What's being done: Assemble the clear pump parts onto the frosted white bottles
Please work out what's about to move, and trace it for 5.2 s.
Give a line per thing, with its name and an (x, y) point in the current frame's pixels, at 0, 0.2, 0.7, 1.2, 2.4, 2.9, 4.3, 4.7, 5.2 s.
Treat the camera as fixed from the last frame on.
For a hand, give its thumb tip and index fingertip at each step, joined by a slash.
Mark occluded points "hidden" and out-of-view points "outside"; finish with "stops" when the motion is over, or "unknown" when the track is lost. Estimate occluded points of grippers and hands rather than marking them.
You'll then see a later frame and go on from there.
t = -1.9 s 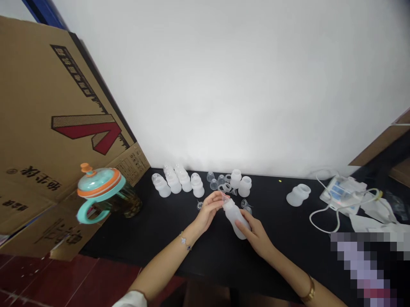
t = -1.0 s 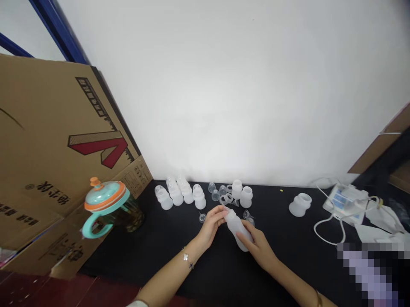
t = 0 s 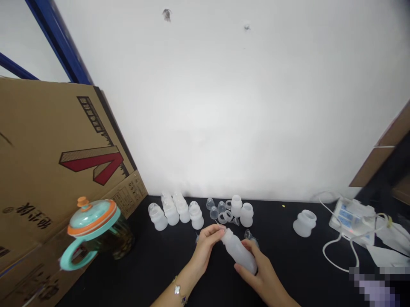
frosted white bottle: (240, 252) (240, 251) (240, 251) (240, 254) (239, 260) (239, 263) (231, 263) (234, 253) (236, 254)
left hand: (225, 230)/(226, 229) (225, 231)/(226, 229) (226, 232)/(227, 230) (225, 233)/(227, 231) (223, 237)/(224, 235) (222, 237)/(223, 236) (228, 238)/(234, 238) (228, 234)/(239, 235) (236, 245)/(243, 234)
right hand: (238, 263)/(238, 245) (238, 261)/(238, 244) (240, 261)/(238, 245) (241, 261)/(238, 247) (242, 258)/(234, 254) (243, 254)/(232, 261) (232, 265)/(224, 256) (239, 255)/(230, 242) (238, 255)/(236, 233)

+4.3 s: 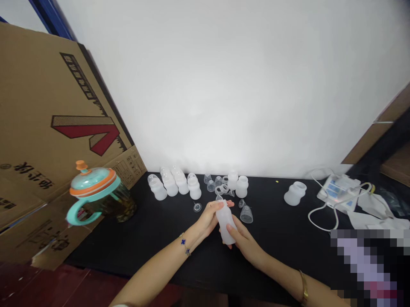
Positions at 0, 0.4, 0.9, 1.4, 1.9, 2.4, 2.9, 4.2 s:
frosted white bottle: (225, 223) (229, 216) (230, 216) (229, 216) (219, 214) (218, 214) (218, 212) (225, 219)
clear dome cap: (247, 215) (247, 215) (247, 215) (247, 215) hidden hidden hidden (256, 199)
left hand: (224, 203)/(229, 205) (224, 199)/(234, 202) (231, 207)/(238, 201) (232, 208)/(237, 203) (228, 212)/(226, 208) (228, 209)/(226, 209) (227, 205)/(225, 207) (231, 210)/(233, 208)
right hand: (226, 223)/(220, 218) (233, 215)/(225, 208) (232, 216)/(231, 201) (232, 216)/(230, 200) (234, 215)/(233, 201) (244, 204)/(249, 202) (236, 215)/(244, 198) (259, 192)/(258, 192)

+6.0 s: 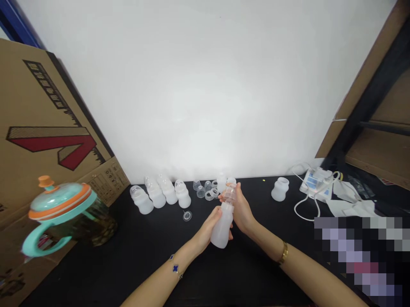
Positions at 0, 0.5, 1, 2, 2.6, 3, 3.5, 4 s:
frosted white bottle: (222, 226) (225, 222) (227, 222) (229, 218) (228, 220) (226, 220) (225, 218) (222, 221)
left hand: (221, 207)/(228, 213) (223, 205)/(229, 208) (222, 205)/(229, 206) (227, 195)/(239, 211) (227, 197)/(238, 215) (224, 196)/(237, 208) (220, 196)/(236, 207) (217, 194)/(235, 215)
right hand: (239, 181)/(227, 185) (238, 184)/(227, 188) (237, 185)/(227, 189) (240, 183)/(231, 186) (237, 185)/(229, 187) (236, 187)/(228, 185) (232, 192)/(221, 195) unknown

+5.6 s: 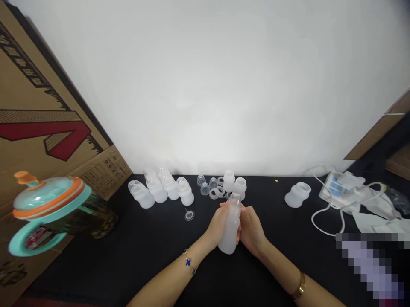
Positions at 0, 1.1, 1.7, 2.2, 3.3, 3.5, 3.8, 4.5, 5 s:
left hand: (227, 199)/(240, 228) (228, 201)/(242, 214) (226, 199)/(238, 219) (226, 199)/(239, 216) (228, 200)/(238, 217) (228, 200)/(239, 213) (230, 202)/(238, 211) (231, 204)/(237, 213) (229, 203)/(237, 204)
right hand: (238, 206)/(228, 205) (235, 205)/(225, 215) (234, 203)/(239, 227) stops

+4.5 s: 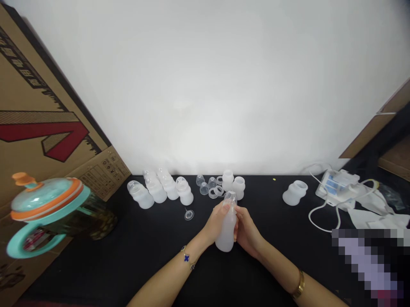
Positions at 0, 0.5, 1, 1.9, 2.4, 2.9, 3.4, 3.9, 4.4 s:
left hand: (230, 202)/(236, 212) (228, 202)/(236, 203) (218, 198)/(238, 218) (227, 200)/(235, 225) (228, 203)/(236, 216) (227, 202)/(237, 222) (233, 208)/(237, 227) (230, 206)/(236, 220) (233, 208)/(236, 225)

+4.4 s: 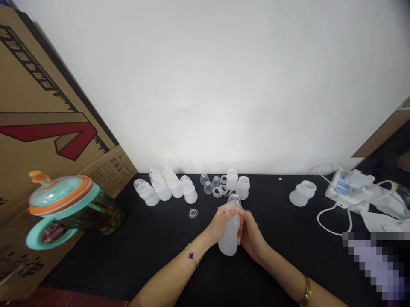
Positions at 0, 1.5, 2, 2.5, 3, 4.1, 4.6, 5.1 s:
frosted white bottle: (229, 232) (229, 229) (218, 208) (167, 190) (169, 192) (172, 192) (174, 197) (174, 197)
clear dome cap: (234, 202) (231, 199) (213, 187) (164, 179) (164, 180) (167, 179) (169, 188) (169, 188)
left hand: (237, 208)/(241, 224) (224, 197)/(240, 215) (216, 194)/(217, 189) (169, 178)/(166, 180) (169, 177)/(163, 177) (170, 179)/(161, 172) (219, 196)/(216, 200) (225, 204)/(227, 189)
right hand: (238, 208)/(243, 231) (236, 205)/(241, 226) (239, 203)/(235, 196) (235, 207)/(234, 198) (232, 209)/(231, 202) (231, 210)/(228, 208) (238, 201)/(237, 199) (241, 207)/(239, 207)

